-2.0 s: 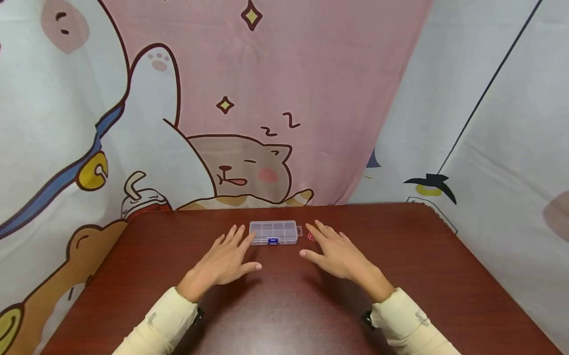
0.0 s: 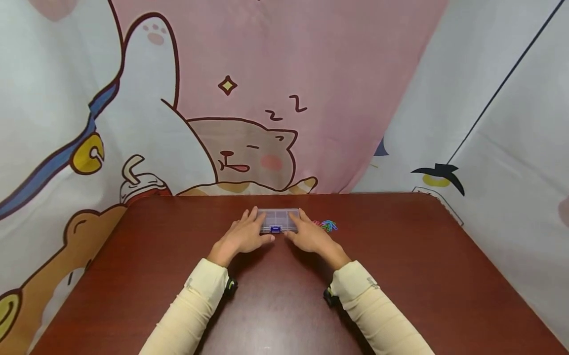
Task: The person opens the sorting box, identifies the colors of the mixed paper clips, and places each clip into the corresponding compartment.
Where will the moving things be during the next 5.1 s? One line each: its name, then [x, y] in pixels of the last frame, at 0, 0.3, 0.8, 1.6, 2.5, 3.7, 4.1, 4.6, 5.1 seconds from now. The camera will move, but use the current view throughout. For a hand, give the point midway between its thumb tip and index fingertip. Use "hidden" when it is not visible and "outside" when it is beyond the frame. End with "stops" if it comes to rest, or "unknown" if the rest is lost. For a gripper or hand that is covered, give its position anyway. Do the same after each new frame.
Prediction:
clear plastic sorting box with blue latch: [277, 221] [278, 220] [277, 221] [278, 232] [278, 234] [278, 228] stops
left hand: [276, 224] [276, 224] [273, 225] [269, 235] [271, 239] [272, 232] stops
right hand: [293, 222] [294, 222] [294, 223] [297, 234] [297, 235] [296, 226] [296, 225] [291, 226] [289, 228]

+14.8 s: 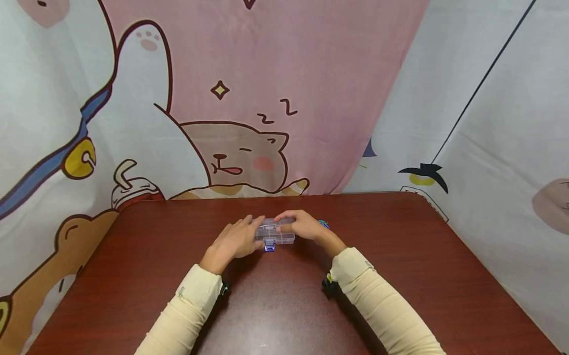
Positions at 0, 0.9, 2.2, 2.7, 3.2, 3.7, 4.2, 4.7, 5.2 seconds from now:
left hand: [270, 230] [263, 216] [261, 210] unknown
right hand: [281, 225] [283, 216] [292, 197] [282, 200] [283, 202] [283, 196] stops

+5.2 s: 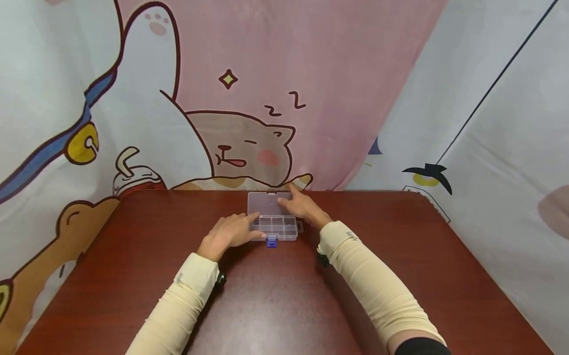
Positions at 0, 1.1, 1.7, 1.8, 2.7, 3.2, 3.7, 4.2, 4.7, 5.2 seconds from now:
blue paper clip: hidden hidden hidden hidden [329, 221] [324, 209] [299, 224] [294, 226] [292, 232] [292, 232]
right hand: [289, 190] [339, 211] [339, 219] [337, 220] [336, 220] [330, 212] [300, 221] [298, 225] [299, 226] [319, 214]

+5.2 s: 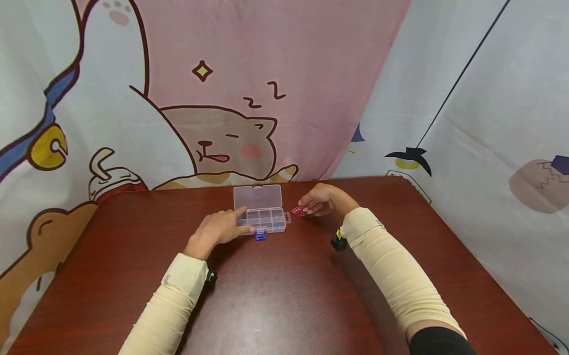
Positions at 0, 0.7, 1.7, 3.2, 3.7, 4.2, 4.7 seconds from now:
blue paper clip: hidden hidden hidden hidden [304, 210] [295, 208] [284, 211]
right hand: [306, 206] [319, 212] [318, 213] [317, 211] [318, 211] [304, 211] [289, 213]

